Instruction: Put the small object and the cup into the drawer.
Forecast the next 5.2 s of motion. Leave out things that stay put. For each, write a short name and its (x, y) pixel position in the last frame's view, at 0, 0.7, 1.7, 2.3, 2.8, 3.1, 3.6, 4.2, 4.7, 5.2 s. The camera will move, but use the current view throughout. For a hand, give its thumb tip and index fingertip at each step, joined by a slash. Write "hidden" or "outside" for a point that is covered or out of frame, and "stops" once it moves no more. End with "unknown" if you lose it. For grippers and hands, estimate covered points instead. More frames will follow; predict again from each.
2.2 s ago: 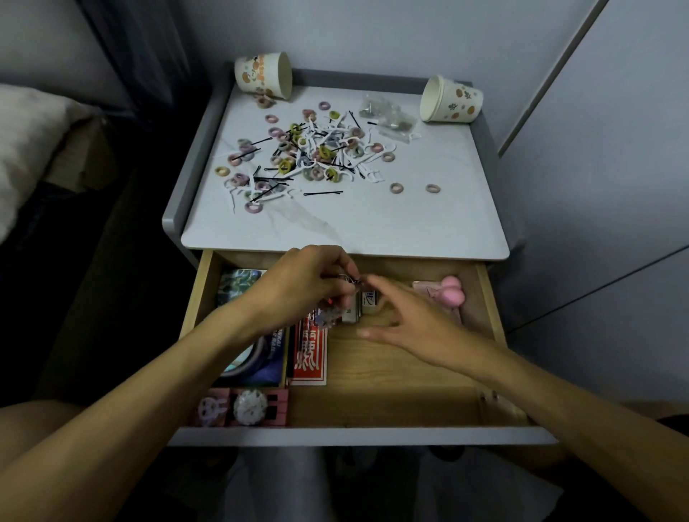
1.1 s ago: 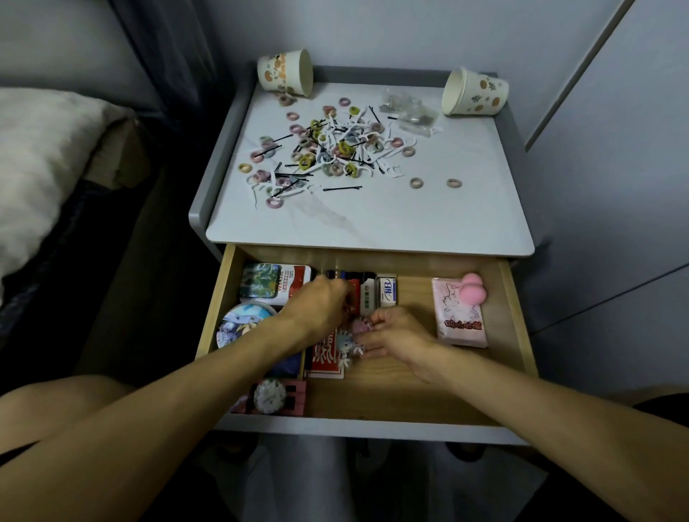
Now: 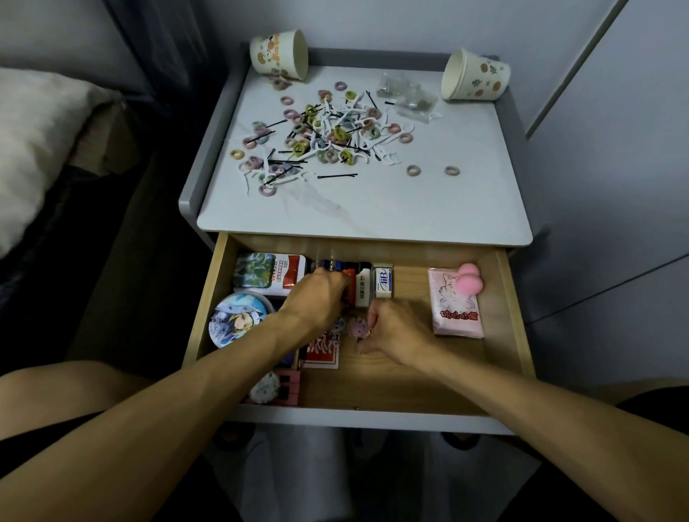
small clear plastic bag: (397, 87) (397, 87) (397, 87) (394, 75) (382, 96) (353, 244) (350, 294) (380, 307) (378, 304) (408, 285)
small clear plastic bag: (419, 102) (419, 102) (419, 102) (417, 87) (404, 150) (429, 293) (410, 285) hidden hidden (410, 294)
left hand: (337, 297)/(344, 291) (346, 271)/(349, 266) (375, 64)/(379, 52) (377, 50)/(385, 46) (368, 75)/(357, 59) (357, 216)/(358, 208) (363, 283)/(360, 276) (388, 291)/(385, 286) (369, 276)/(371, 283) (360, 271)/(360, 270)
right hand: (357, 350)/(368, 331) (391, 282)/(391, 284) (407, 92)/(411, 77) (417, 54)/(415, 61) (417, 161)/(415, 138) (432, 283)/(423, 272) (408, 280)/(415, 277) (403, 273)/(395, 279) (384, 291)/(396, 272) (409, 285)/(409, 278)

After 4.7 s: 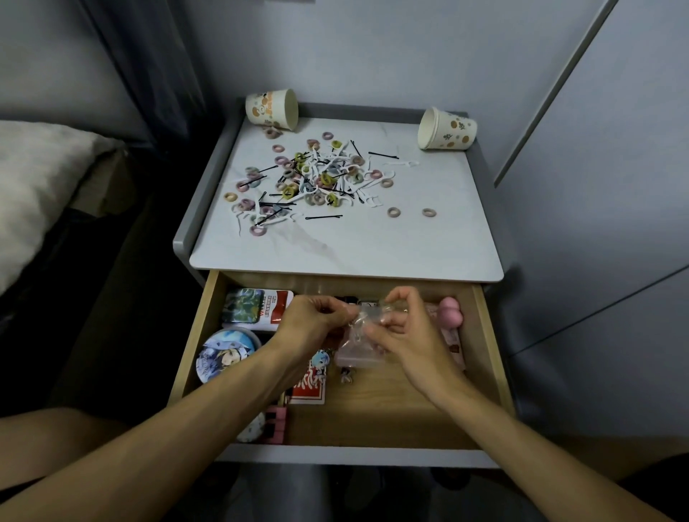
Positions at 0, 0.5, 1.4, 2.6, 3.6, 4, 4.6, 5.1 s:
small clear plastic bag: (362, 338) (392, 318) stops
printed paper cup: (442, 129) (442, 129) (442, 129) (414, 119) (336, 130) (271, 176) (261, 165) (253, 161)
black bobby pin: (383, 155) (383, 155) (383, 155) (383, 155) (378, 150) (376, 148) (378, 154) (354, 146)
left hand: (353, 312)/(355, 318) (344, 307)/(345, 305) (362, 189)/(364, 196) (403, 112)/(402, 122) (354, 86)/(324, 96) (307, 140)/(257, 118) (295, 144)/(258, 118) (287, 146)/(249, 115)
right hand: (366, 326)/(378, 307) (392, 319)/(392, 312) (422, 219)/(417, 201) (409, 147)/(413, 106) (351, 128)/(346, 104) (382, 155)/(378, 155) (385, 149)/(389, 154) (354, 148)/(366, 150)

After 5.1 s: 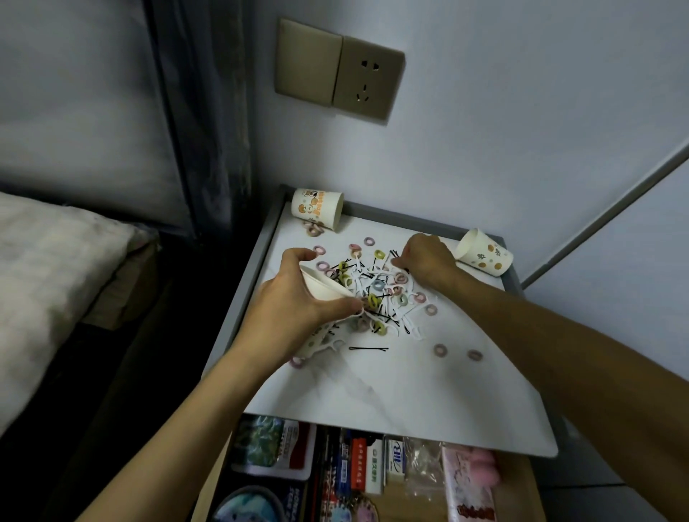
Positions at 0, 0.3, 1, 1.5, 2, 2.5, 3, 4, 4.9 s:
printed paper cup: (324, 309) (328, 304) (323, 312) (329, 314) (341, 310) (347, 310) (350, 308) (346, 306) (342, 304)
black bobby pin: (395, 256) (394, 257) (364, 343) (378, 292) hidden hidden hidden hidden hidden
black bobby pin: (368, 348) (368, 348) (362, 348) (380, 294) hidden hidden hidden hidden hidden
black bobby pin: hidden hidden hidden hidden hidden (413, 316) (417, 320) (412, 290) (409, 296)
left hand: (366, 301)/(320, 248) (369, 303)/(325, 249) (370, 300)/(322, 248) (370, 334)/(330, 255) (376, 339)/(345, 254) (383, 333)/(349, 254) (385, 329)/(349, 254) stops
right hand: (396, 259)/(410, 267) (418, 265)/(411, 258) (372, 355)/(370, 346) (391, 294)/(383, 291) (390, 313)/(399, 292) (426, 311)/(428, 305) (412, 307)/(414, 307) (425, 281)/(424, 281) (413, 297)/(415, 298)

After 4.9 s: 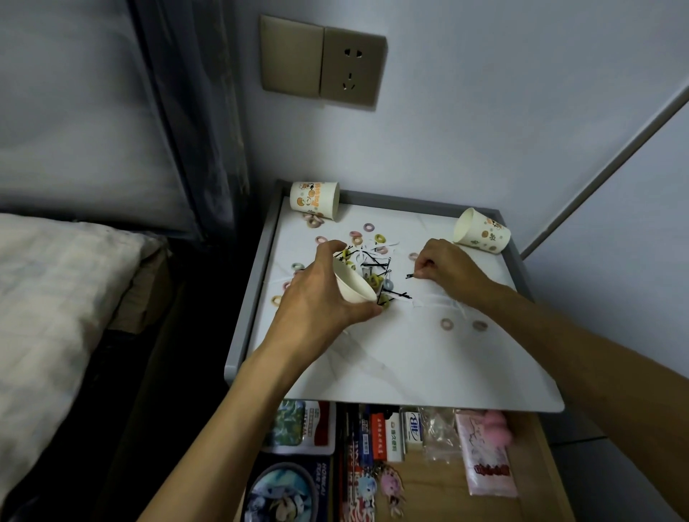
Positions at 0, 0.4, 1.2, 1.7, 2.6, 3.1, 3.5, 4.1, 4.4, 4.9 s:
printed paper cup: (350, 287) (345, 284) (355, 298) (362, 303) (372, 301) (363, 294) (353, 284) (326, 267) (325, 271) (332, 274)
black bobby pin: (412, 276) (391, 292) (416, 315) (412, 317) hidden hidden hidden hidden hidden hidden
black bobby pin: hidden hidden hidden hidden (420, 324) (414, 328) (423, 315) (377, 253) (369, 259) (394, 238)
left hand: (388, 306)/(346, 241) (380, 304)/(341, 238) (383, 323)/(352, 253) (391, 328)/(359, 258) (401, 334)/(369, 255) (394, 320)/(358, 249) (388, 309)/(349, 240) (367, 284)/(317, 224) (364, 285)/(317, 227) (369, 292)/(327, 232)
right hand: (416, 276)/(419, 277) (403, 293)/(401, 294) (434, 315)/(433, 325) (424, 318)/(427, 321) (433, 271)/(420, 272) (420, 325)/(417, 326) (442, 311)/(421, 306) (380, 263)/(378, 258) (375, 268)/(379, 267) (408, 240)/(402, 244)

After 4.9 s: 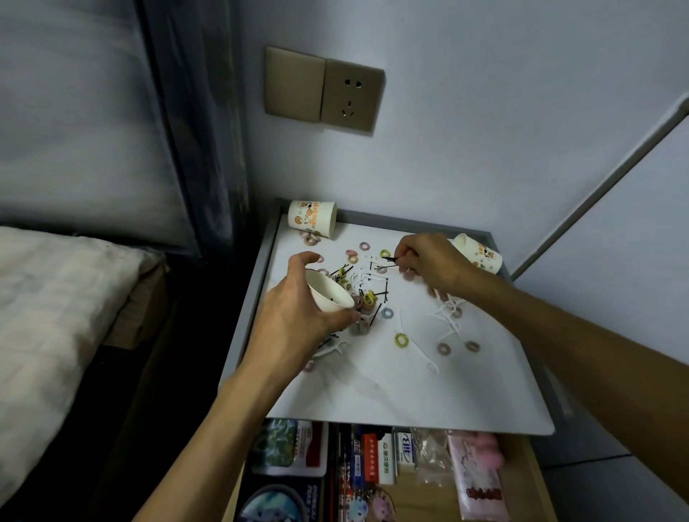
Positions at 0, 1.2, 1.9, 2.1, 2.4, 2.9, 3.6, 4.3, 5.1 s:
printed paper cup: (327, 294) (322, 287) (326, 288) (325, 288) (329, 288) (326, 289) (323, 285) stops
black bobby pin: hidden hidden (386, 282) (389, 277) (386, 279) (387, 284) (399, 262) (374, 266) (389, 274)
left hand: (363, 313)/(324, 253) (361, 307)/(314, 245) (366, 307)/(320, 247) (362, 306)/(318, 247) (367, 306)/(321, 246) (364, 306)/(319, 247) (363, 303)/(317, 242) stops
right hand: (401, 260)/(396, 264) (384, 290)/(389, 286) (395, 288)/(382, 278) (402, 282)/(381, 271) (385, 286)/(387, 275) (411, 290)/(406, 284) (405, 270)/(402, 269) (383, 273)/(382, 271) (399, 273)/(400, 274)

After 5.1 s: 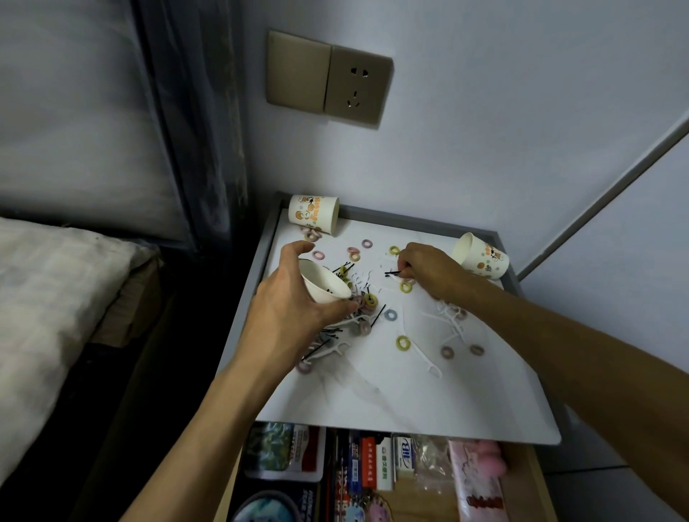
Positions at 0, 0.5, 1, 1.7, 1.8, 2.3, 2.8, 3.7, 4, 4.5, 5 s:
black bobby pin: (392, 273) (400, 247) hidden hidden hidden hidden hidden hidden hidden hidden hidden
black bobby pin: hidden hidden hidden (389, 291) (389, 291) (389, 291) (393, 277) (366, 295) (380, 282) (383, 315) (395, 315)
black bobby pin: (378, 315) (378, 315) (378, 315) (378, 315) (378, 315) (378, 315) (378, 315) (378, 315) (378, 315) (385, 327) (402, 324)
left hand: (363, 303)/(315, 240) (371, 307)/(325, 246) (355, 303)/(310, 236) (349, 297)/(305, 234) (352, 297)/(307, 234) stops
right hand: (403, 272)/(404, 273) (405, 240)/(397, 241) (359, 275)/(355, 254) (410, 278)/(408, 275) (417, 277)/(413, 273) (402, 284)/(399, 279) (405, 280)/(403, 277) (390, 296)/(384, 300) (402, 287)/(391, 282) (393, 320)/(392, 316) (408, 312)/(409, 314)

